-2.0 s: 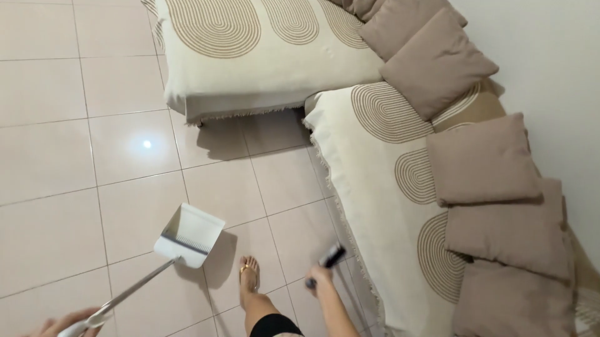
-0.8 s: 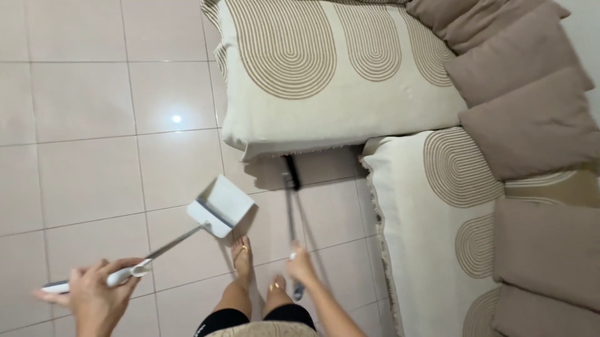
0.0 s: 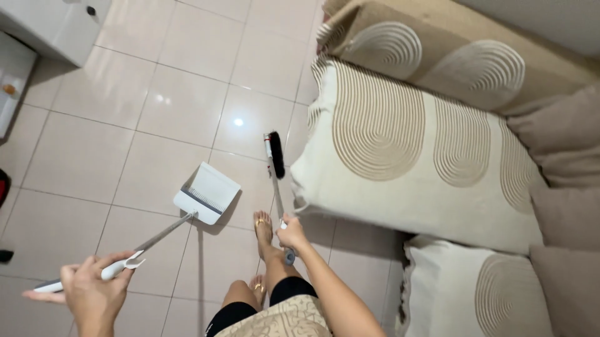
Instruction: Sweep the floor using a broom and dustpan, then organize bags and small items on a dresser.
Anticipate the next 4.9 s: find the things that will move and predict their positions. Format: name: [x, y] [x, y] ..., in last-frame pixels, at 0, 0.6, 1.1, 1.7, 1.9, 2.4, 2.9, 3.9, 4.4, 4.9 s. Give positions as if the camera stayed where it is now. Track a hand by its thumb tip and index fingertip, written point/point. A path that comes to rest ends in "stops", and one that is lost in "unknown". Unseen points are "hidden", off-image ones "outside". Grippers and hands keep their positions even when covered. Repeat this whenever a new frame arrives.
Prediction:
broom with black bristles: [277, 192] [296, 140] [280, 72] [260, 14] [229, 41] [208, 16] outside outside outside outside
white long-handled dustpan: [206, 194] [202, 126] [173, 33] outside outside outside outside outside outside outside
left hand: [139, 265]/[133, 260] [135, 180]/[127, 177] [95, 66]/[88, 58] outside outside outside outside outside outside outside
right hand: [283, 228]/[287, 215] [291, 174]/[298, 169] [288, 111]/[298, 103] [282, 53]/[285, 46] [275, 60]/[266, 51] [248, 32]/[242, 33] [283, 2]/[289, 6] outside outside outside

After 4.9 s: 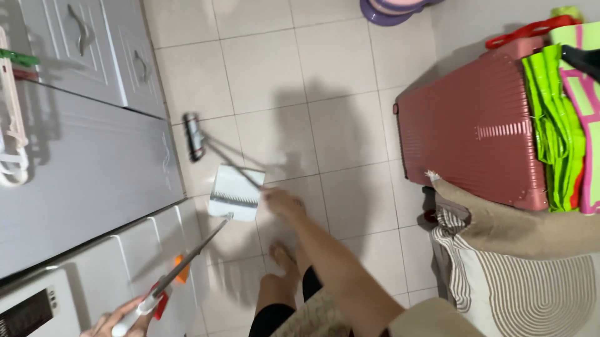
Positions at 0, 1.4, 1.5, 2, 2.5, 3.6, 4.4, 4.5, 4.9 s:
broom with black bristles: [230, 162] [252, 57] [283, 79] [344, 79] [410, 29] [338, 143] [337, 242] [325, 219] [311, 214]
white long-handled dustpan: [236, 194] [184, 62] [191, 56] [263, 17] [314, 36] [358, 58] [367, 131] [365, 131] [361, 124]
left hand: [146, 315]/[149, 302] [92, 117]/[85, 103] [97, 104]/[92, 90] [149, 34]/[148, 16] [188, 4]/[200, 0] outside [349, 104]/[356, 108] [354, 104]/[362, 109] [356, 102]/[364, 106]
right hand: [267, 199]/[262, 194] [274, 115]/[275, 109] [297, 141]/[302, 136] [323, 132]/[330, 134] [387, 56]/[379, 63] [284, 168]/[294, 170] [287, 253]/[297, 257] [270, 233]/[278, 236] [250, 253]/[267, 256]

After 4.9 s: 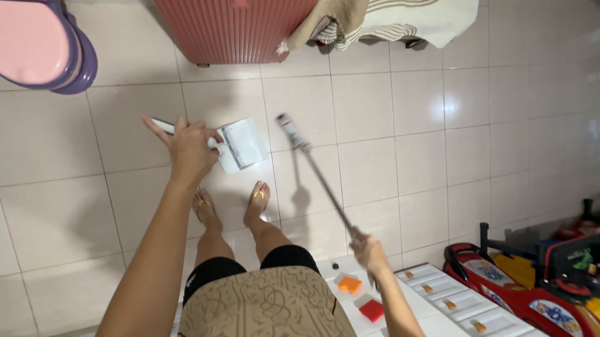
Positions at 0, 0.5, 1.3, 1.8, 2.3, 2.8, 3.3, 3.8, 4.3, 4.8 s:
broom with black bristles: [320, 178] [276, 195] [280, 185] [326, 139] [320, 82] [331, 66] [355, 58] [369, 51] [359, 43] [333, 39]
white long-handled dustpan: [239, 146] [222, 148] [216, 148] [238, 139] [290, 93] [302, 42] [334, 32] [348, 24] [336, 17] [308, 25]
pink ribbed suitcase: [232, 28] [232, 28] [232, 28] [232, 28] [232, 28] outside [225, 7] outside outside [166, 4]
left hand: [215, 150]/[220, 142] [197, 152]/[203, 147] [197, 150]/[205, 145] [270, 143]/[278, 141] [312, 125]/[322, 98] outside outside [289, 23]/[291, 15] [267, 31]/[271, 22] [173, 70]/[172, 73]
right hand: [350, 240]/[353, 224] [309, 244]/[311, 229] [315, 237]/[316, 221] [315, 181]/[307, 180] [339, 92]/[311, 110] [339, 78]/[316, 94] [355, 73]/[333, 88] [363, 70]/[344, 86] [357, 66]/[340, 83] [331, 67]/[318, 92]

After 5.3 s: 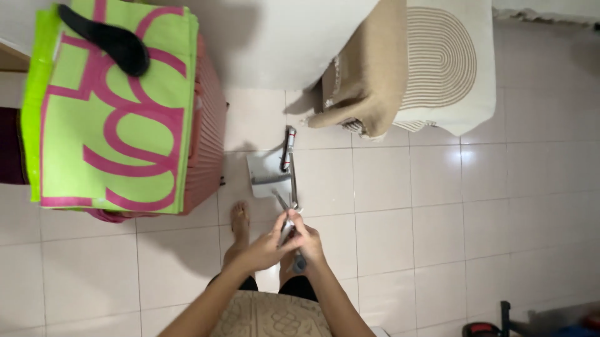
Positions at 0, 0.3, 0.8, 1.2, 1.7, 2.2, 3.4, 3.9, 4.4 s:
broom with black bristles: [293, 183] [287, 172] [275, 152] [305, 174] [309, 165] [317, 178] [395, 240] [357, 237] [384, 251]
white long-handled dustpan: [269, 174] [255, 171] [247, 160] [256, 167] [275, 163] [299, 180] [353, 201] [354, 203] [348, 201]
left hand: [299, 234]/[290, 208] [258, 221]/[251, 204] [243, 229]/[240, 208] [239, 232]/[238, 210] [237, 229]/[238, 206] [246, 233]/[248, 212] [316, 220]/[323, 209] [335, 215]/[325, 198] [331, 204]/[331, 193]
right hand: [296, 210]/[288, 226] [293, 223]/[306, 206] [293, 203]/[298, 196] [308, 226]/[313, 219] [308, 221]/[314, 214] [312, 251]/[318, 236] [397, 315]/[406, 304] [348, 281]/[356, 273] [368, 292]/[376, 284]

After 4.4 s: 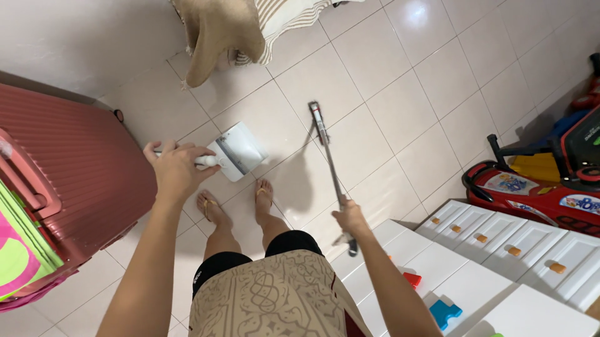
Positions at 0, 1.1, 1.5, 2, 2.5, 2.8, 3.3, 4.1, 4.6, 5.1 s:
broom with black bristles: [332, 168] [239, 169] [187, 103] [200, 132] [185, 126] [229, 206] [225, 209] [181, 264] outside outside
white long-handled dustpan: [236, 153] [151, 170] [139, 171] [162, 206] [211, 281] [225, 305] [233, 325] outside outside outside
left hand: [218, 167]/[210, 156] [143, 199]/[130, 190] [138, 219]/[121, 214] [217, 268]/[201, 270] [264, 322]/[251, 328] outside outside outside outside outside
right hand: [332, 214]/[339, 201] [287, 211]/[281, 187] [228, 117]/[226, 107] [250, 127]/[237, 120] [233, 114]/[223, 104] [279, 178]/[265, 176] [275, 193]/[257, 188] [210, 235]/[197, 235] [144, 311]/[130, 309] outside

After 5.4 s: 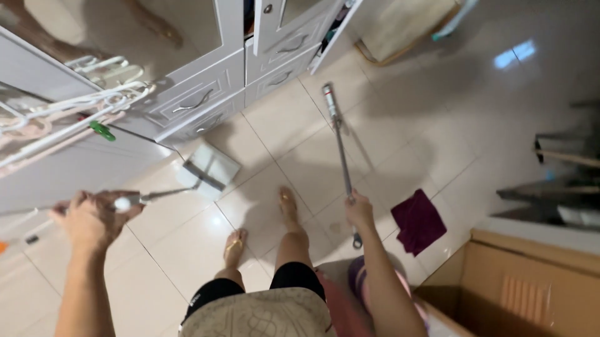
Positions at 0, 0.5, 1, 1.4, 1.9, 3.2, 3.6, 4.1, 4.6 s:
broom with black bristles: [341, 152] [287, 151] [339, 110] [277, 163] [300, 151] [90, 253] outside outside [94, 298]
white long-handled dustpan: [209, 169] [216, 145] [207, 149] [194, 157] [143, 230] outside outside outside outside
left hand: [140, 208]/[128, 199] [161, 179]/[148, 170] [162, 170]/[149, 162] [163, 172]/[147, 164] [132, 285]/[113, 278] outside outside outside outside
right hand: [346, 193]/[353, 183] [317, 194]/[315, 180] [365, 145]/[365, 132] [314, 194]/[308, 178] [328, 179]/[327, 170] [154, 253]/[139, 242] outside/[87, 330] outside [138, 318]/[147, 306]

